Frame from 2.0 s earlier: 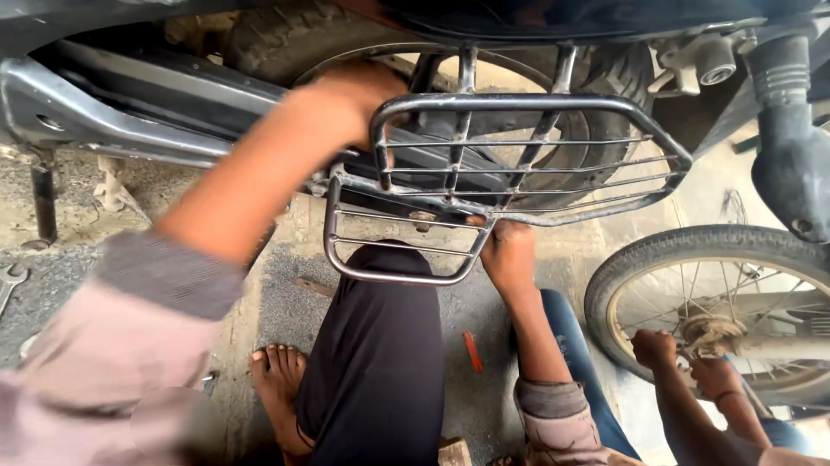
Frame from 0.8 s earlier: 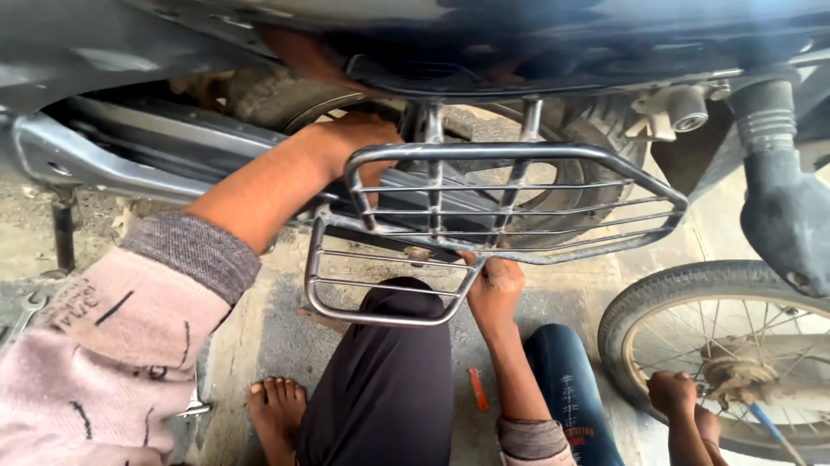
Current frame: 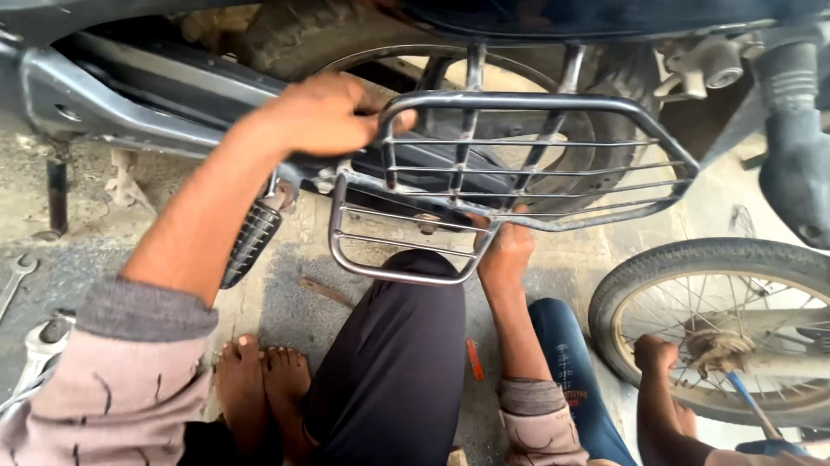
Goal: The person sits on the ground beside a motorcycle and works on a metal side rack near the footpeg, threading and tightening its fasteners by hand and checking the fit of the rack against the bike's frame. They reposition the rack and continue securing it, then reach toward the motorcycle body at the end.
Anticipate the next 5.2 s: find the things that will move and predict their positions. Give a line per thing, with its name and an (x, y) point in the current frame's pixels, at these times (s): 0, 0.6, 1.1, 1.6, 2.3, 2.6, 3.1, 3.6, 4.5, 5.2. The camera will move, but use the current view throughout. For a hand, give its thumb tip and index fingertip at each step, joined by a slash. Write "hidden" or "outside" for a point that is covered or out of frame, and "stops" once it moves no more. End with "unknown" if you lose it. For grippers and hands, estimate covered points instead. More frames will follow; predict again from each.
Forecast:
small silver open-end spanner: hidden (506, 224) (443, 235) (508, 247) hidden hidden hidden hidden (506, 250) (469, 241)
left hand: (406, 133)/(372, 126) (369, 139)/(379, 137) (367, 142)/(382, 133) (372, 143)/(382, 131) (369, 139)/(367, 120) (366, 136)/(362, 126) (354, 140)/(354, 133) (343, 136)/(328, 154) (356, 166)/(306, 162) (353, 166)/(301, 165)
right hand: (478, 214)/(488, 213) (479, 219)/(492, 217) (450, 256)/(442, 257) (493, 237)/(494, 239) (490, 232)/(499, 232) (490, 227)/(502, 220) (473, 221)/(481, 214) (440, 202)/(452, 198) (494, 238)/(496, 241) (476, 237)/(480, 241)

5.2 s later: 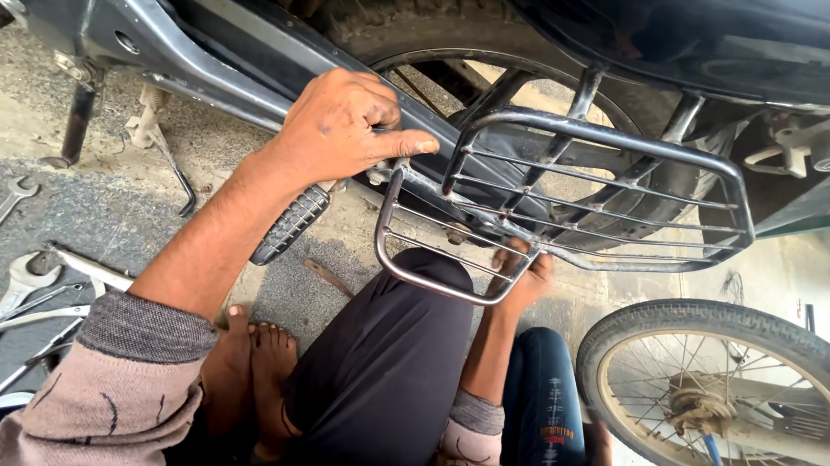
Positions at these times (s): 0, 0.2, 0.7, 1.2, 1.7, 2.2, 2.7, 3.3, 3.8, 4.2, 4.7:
left hand: (428, 153)/(368, 141) (427, 154)/(373, 142) (426, 154)/(369, 145) (424, 156)/(375, 146) (422, 154)/(374, 149) (376, 296)/(370, 307) (431, 224)/(428, 206) (432, 239)/(433, 218) (429, 216)/(429, 200) (440, 229)/(438, 207) (445, 224)/(443, 212)
right hand: (517, 244)/(520, 248) (502, 231)/(504, 230) (506, 221)/(509, 217) (515, 219)/(516, 214) (513, 216)/(518, 209) (495, 216)/(509, 205) (451, 212)/(451, 207) (459, 232)/(459, 229) (424, 229)/(431, 226) (472, 228)/(480, 225) (487, 233)/(479, 240)

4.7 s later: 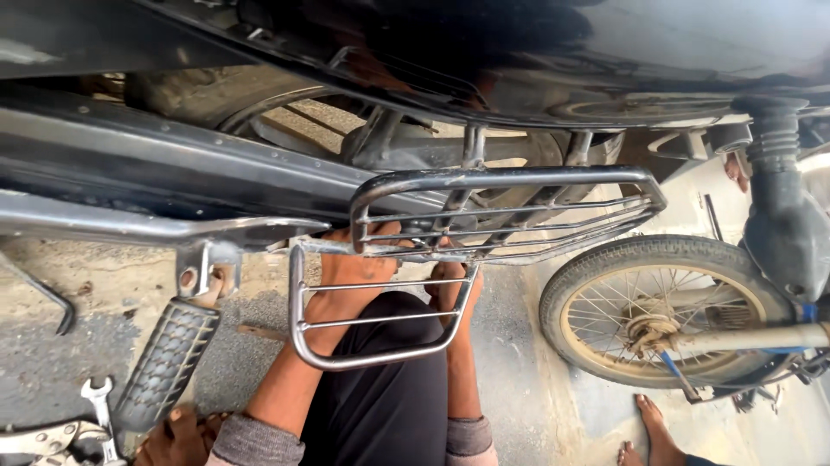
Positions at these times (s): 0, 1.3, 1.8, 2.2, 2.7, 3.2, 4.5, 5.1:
small silver open-end spanner: hidden hidden (436, 255) (443, 257) (480, 274) (472, 299) (446, 401) (556, 421)
left hand: (401, 248)/(397, 236) (420, 249)/(416, 228) (421, 246)/(413, 229) (425, 247)/(418, 234) (419, 251)/(420, 232) (396, 239)/(408, 233) (386, 200)/(381, 191) (396, 205)/(386, 219)
right hand: (448, 244)/(440, 252) (465, 235)/(469, 227) (441, 235)/(434, 230) (452, 229)/(469, 230) (471, 275)/(471, 272) (455, 294)/(453, 304) (437, 388)/(439, 389) (569, 404)/(567, 404)

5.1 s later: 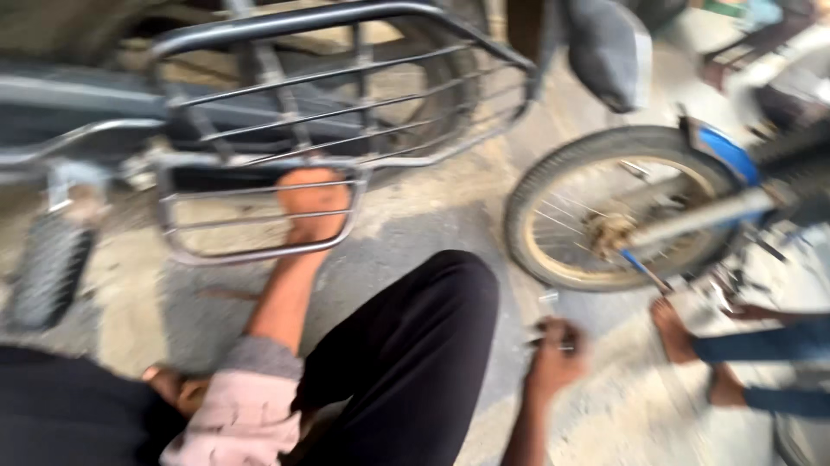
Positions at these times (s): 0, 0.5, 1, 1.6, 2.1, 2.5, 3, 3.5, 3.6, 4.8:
small silver open-end spanner: (547, 339) (418, 196) hidden hidden hidden hidden hidden hidden hidden (407, 201)
left hand: (333, 170)/(326, 186) (354, 196)/(349, 175) (353, 185)/(351, 181) (356, 191)/(351, 197) (337, 192)/(333, 179) (357, 191)/(350, 190) (355, 201)/(349, 163) (356, 175)/(348, 117) (356, 176)/(347, 117) (354, 171)/(343, 121)
right hand: (556, 321)/(555, 322) (408, 199)/(409, 195) (383, 187)/(389, 185) (399, 182)/(402, 180) (411, 182)/(414, 181) (398, 179)/(403, 171) (391, 172)/(396, 174) (392, 177)/(390, 167) (390, 175)/(391, 167) (397, 193)/(406, 201)

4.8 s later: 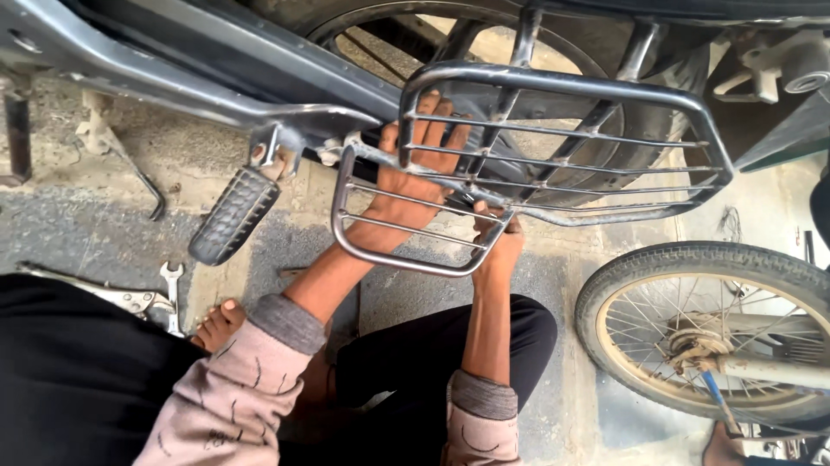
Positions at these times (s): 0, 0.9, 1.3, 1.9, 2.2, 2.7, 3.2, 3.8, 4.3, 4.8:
small silver open-end spanner: (486, 211) (509, 213) hidden hidden hidden hidden hidden (476, 214) (468, 212) hidden
left hand: (452, 172)/(460, 119) (447, 180)/(453, 115) (448, 178)/(454, 119) (450, 165)/(451, 119) (447, 165)/(452, 115) (439, 175)/(455, 119) (418, 163)/(448, 118) (437, 185)/(437, 119) (440, 206)/(445, 122) (457, 209)/(446, 123)
right hand: (478, 201)/(484, 211) (501, 207)/(502, 211) (492, 193)/(487, 189) (462, 176)/(464, 168) (449, 176)/(446, 171) (432, 185)/(430, 180) (448, 178)/(444, 170) (480, 210)/(474, 210) (471, 205)/(466, 205) (471, 200)/(464, 205)

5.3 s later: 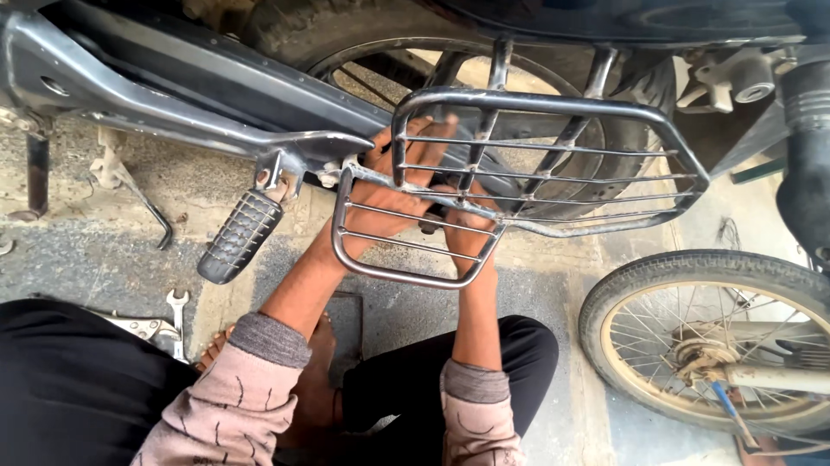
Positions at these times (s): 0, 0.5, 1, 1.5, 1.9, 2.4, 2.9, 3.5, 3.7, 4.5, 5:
left hand: (447, 194)/(451, 130) (414, 191)/(426, 175) (391, 186)/(404, 173) (389, 196)/(409, 182) (394, 193)/(413, 175) (432, 184)/(438, 171) (450, 177)/(448, 174) (442, 210)/(443, 206) stops
right hand: (458, 195)/(443, 189) (452, 190)/(451, 185) (452, 207)/(459, 205) (449, 199)/(457, 198) (457, 201)/(454, 195) (456, 201)/(463, 197) (454, 197)/(462, 198) (470, 195)/(471, 200) (476, 200)/(474, 203) (508, 217)/(519, 195) (490, 220)/(497, 216)

